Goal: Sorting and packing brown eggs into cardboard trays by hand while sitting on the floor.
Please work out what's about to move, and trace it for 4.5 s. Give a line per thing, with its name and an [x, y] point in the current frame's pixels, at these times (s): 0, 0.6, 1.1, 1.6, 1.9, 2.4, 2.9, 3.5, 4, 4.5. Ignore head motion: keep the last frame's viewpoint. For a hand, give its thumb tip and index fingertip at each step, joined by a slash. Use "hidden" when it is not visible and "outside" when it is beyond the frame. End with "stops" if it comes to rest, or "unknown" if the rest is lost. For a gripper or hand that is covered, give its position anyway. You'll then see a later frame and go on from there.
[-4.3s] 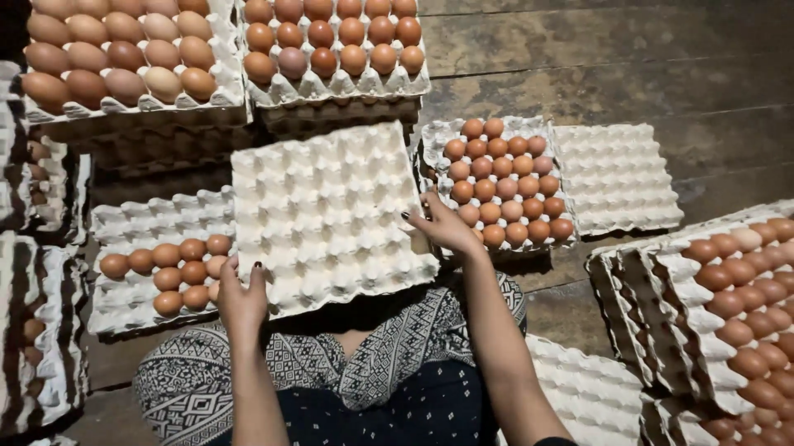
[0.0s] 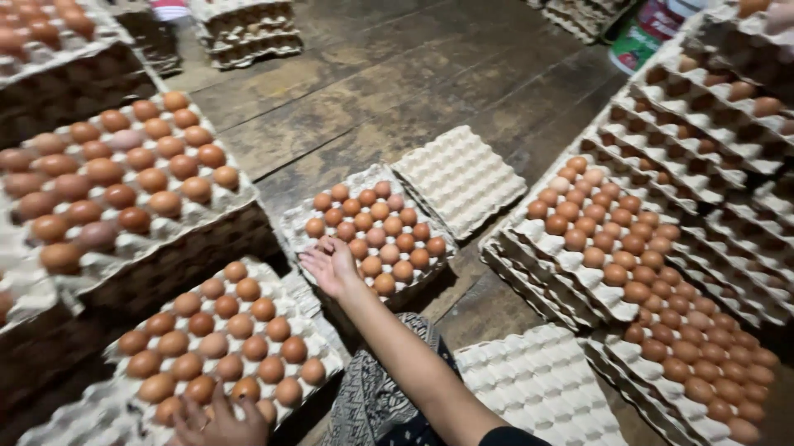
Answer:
cardboard tray of brown eggs: [223, 353] [221, 369] [230, 352] [232, 350] [225, 362] [224, 367] [238, 361] [229, 365] stops
brown egg: [187, 365] [187, 365] [187, 365] [187, 365] [187, 365] [187, 365] [187, 365] [187, 378] [178, 386] outside
left hand: [245, 396]/[222, 384] [161, 439]/[127, 433] [158, 408]/[153, 409] [158, 410]/[151, 403] [148, 427]/[139, 417] [153, 439]/[143, 429] [157, 427]/[124, 425] [192, 375]/[181, 377] [176, 400]/[173, 369] outside
right hand: [330, 238]/[329, 254] [290, 282]/[289, 283] [278, 297]/[285, 285] [283, 287]/[289, 281] [276, 301]/[283, 296] [280, 306]/[287, 300] [285, 300]/[292, 301] [280, 302]/[287, 301] [279, 304]/[287, 306] [261, 316]/[264, 298]

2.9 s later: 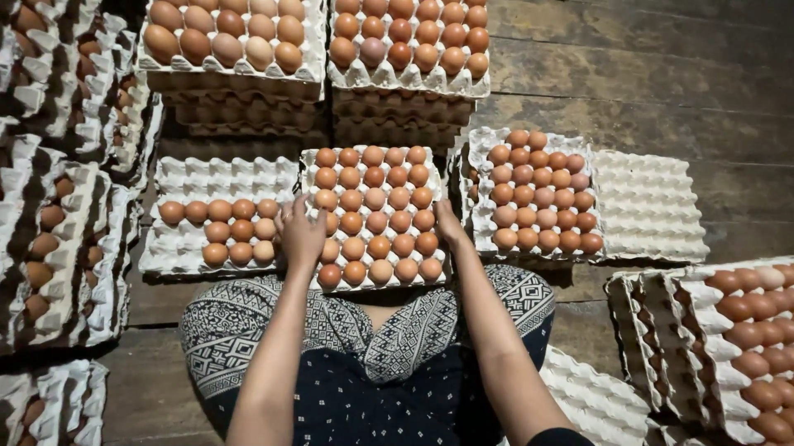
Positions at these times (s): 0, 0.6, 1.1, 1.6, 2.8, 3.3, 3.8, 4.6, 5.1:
brown egg: [351, 199] [354, 198] [368, 193] [283, 208] [277, 228] [278, 223] [321, 194] [343, 200] [343, 200]
brown egg: [421, 197] [421, 197] [421, 197] [421, 197] [459, 183] [455, 194] [418, 187] [413, 196] [413, 196]
left hand: [325, 213]/[309, 196] [358, 198]/[348, 195] [362, 201]/[368, 180] [275, 198]/[276, 189] [268, 219]/[267, 209] [270, 213]/[270, 204] [336, 198]/[308, 177] [277, 241]/[271, 224] [315, 277]/[297, 270]
right hand: [434, 199]/[434, 205] [433, 197]/[433, 201] [430, 198]/[430, 206] [430, 193]/[438, 182] [458, 181]/[462, 169] [471, 171]/[456, 178] [410, 198]/[422, 177] [448, 221]/[453, 214] [417, 278]/[422, 261]

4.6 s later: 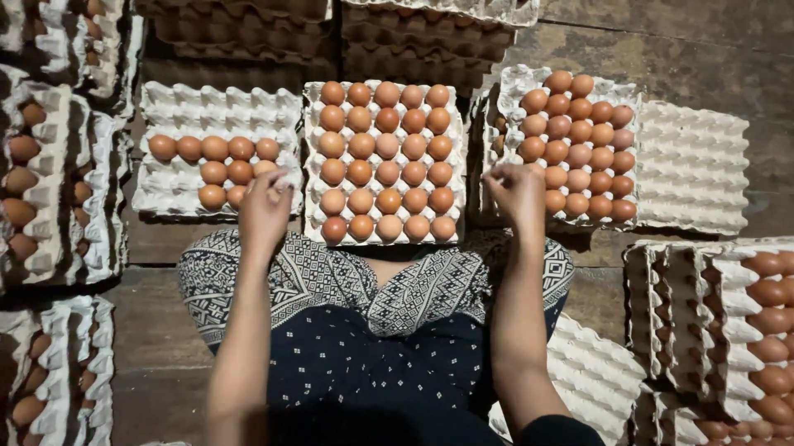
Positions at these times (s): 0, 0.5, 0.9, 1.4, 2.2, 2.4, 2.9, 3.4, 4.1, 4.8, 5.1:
brown egg: [443, 228] [446, 227] [468, 207] [510, 185] [632, 103] [607, 94] [617, 89] stops
brown egg: [333, 172] [333, 172] [333, 172] [342, 165] [459, 131] [454, 135] [542, 75] [551, 79] [558, 75] stops
brown egg: [412, 97] [412, 97] [412, 97] [412, 97] [412, 97] [412, 97] [412, 97] [412, 97] [422, 101] [512, 105] [542, 119]
left hand: [292, 193]/[285, 173] [331, 234]/[313, 224] [346, 192]/[328, 175] [341, 169]/[341, 146] [468, 122]/[474, 104] [462, 120]/[465, 105] [554, 79]/[552, 59] [561, 78]/[556, 72] [426, 104]/[426, 95] [513, 133]/[520, 84] [528, 135]/[543, 104]
right hand: [482, 182]/[489, 174] [442, 244]/[448, 225] [467, 229]/[477, 194] [529, 195]/[528, 168] [624, 111]/[646, 89] [596, 101]/[606, 85] [627, 93]/[642, 75] [628, 106]/[639, 87] [515, 144]/[519, 124] [520, 121]/[501, 125] [562, 114]/[539, 119]

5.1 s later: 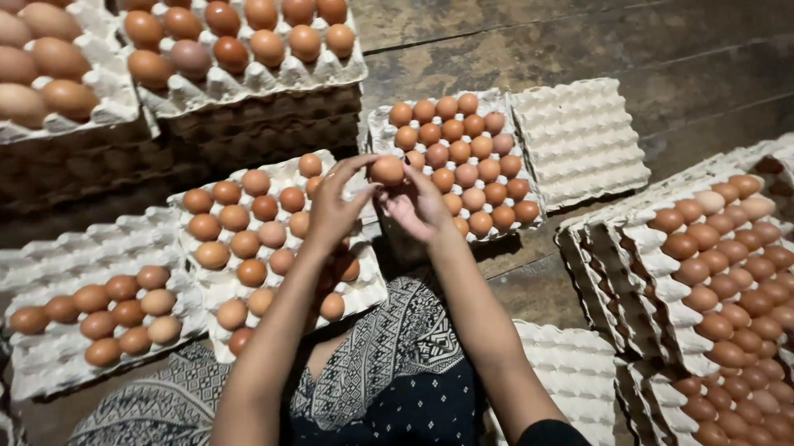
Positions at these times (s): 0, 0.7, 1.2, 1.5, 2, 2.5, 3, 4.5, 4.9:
brown egg: [387, 170] [480, 98] hidden hidden hidden hidden hidden hidden hidden
empty cardboard egg tray: hidden hidden hidden hidden outside outside outside [244, 227] [504, 110]
left hand: [380, 189]/[378, 159] [195, 303]/[174, 290] [146, 377]/[101, 355] outside outside outside outside outside [211, 339]/[192, 304]
right hand: [406, 156]/[390, 166] [480, 101]/[481, 88] [453, 80]/[472, 49] [254, 147]/[235, 95] outside outside outside [388, 280]/[390, 213] [530, 177]/[542, 163]

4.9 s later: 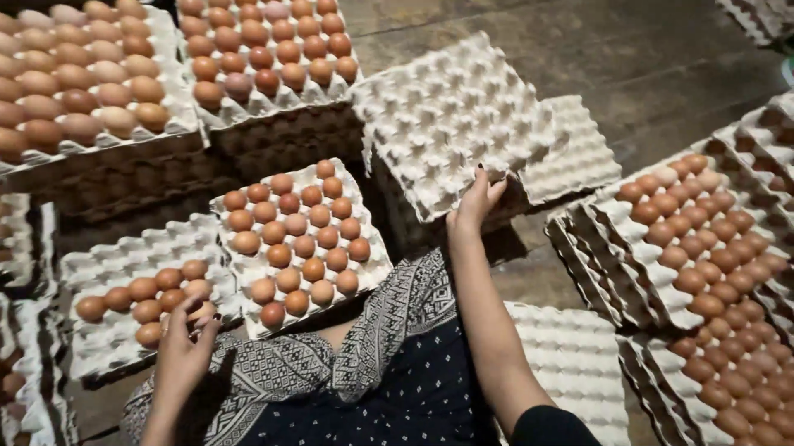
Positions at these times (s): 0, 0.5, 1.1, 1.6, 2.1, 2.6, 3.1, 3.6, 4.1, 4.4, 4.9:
brown egg: [313, 269] [313, 269] [313, 269] [313, 269] [313, 269] [313, 269] [304, 270] [307, 255] [290, 285] [164, 289] [115, 323]
empty cardboard egg tray: [454, 124] [457, 150] [456, 155] [444, 158] stops
left hand: [214, 327]/[199, 296] [222, 304]/[212, 289] [236, 306]/[221, 291] [239, 290]/[230, 287] [229, 293]/[218, 282] [227, 296]/[214, 282] [228, 296]/[218, 284] [228, 299]/[219, 285] [299, 299]/[287, 267] [182, 297]/[159, 282] [128, 321]/[109, 318]
right hand: [481, 175]/[493, 165] [489, 185]/[502, 197] [419, 196]/[431, 173] [351, 215]/[344, 194] [353, 197]/[343, 189] [330, 264]/[326, 249] [304, 282]/[308, 261] [301, 268]/[294, 245] [295, 257]/[290, 276] [312, 245]/[298, 256] [310, 233]/[303, 246]

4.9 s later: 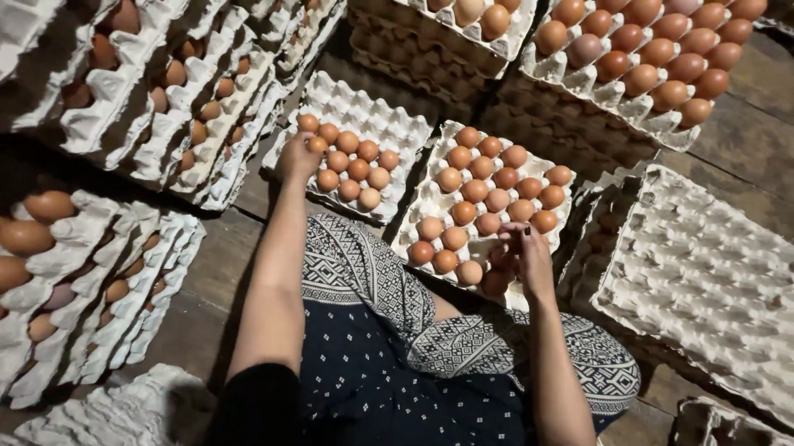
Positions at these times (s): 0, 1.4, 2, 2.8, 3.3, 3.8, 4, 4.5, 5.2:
brown egg: [474, 191] [474, 191] [477, 184] [352, 146] [294, 145] [299, 149] [301, 149] [306, 149] [316, 149]
left hand: [324, 152]/[314, 137] [481, 219]/[469, 193] [482, 197]/[476, 175] [365, 144]/[359, 135] [308, 148]/[281, 136] [304, 148]/[300, 137] [301, 143]/[301, 138] [327, 149]/[312, 119] [465, 248]/[452, 227]
right hand: [527, 225]/[505, 226] [557, 234]/[557, 228] [560, 234]/[562, 224] [552, 237]/[551, 228] [540, 239]/[541, 231] [537, 240]/[536, 230] [537, 238]/[538, 230] [575, 234]/[576, 221] [573, 237]/[572, 227]

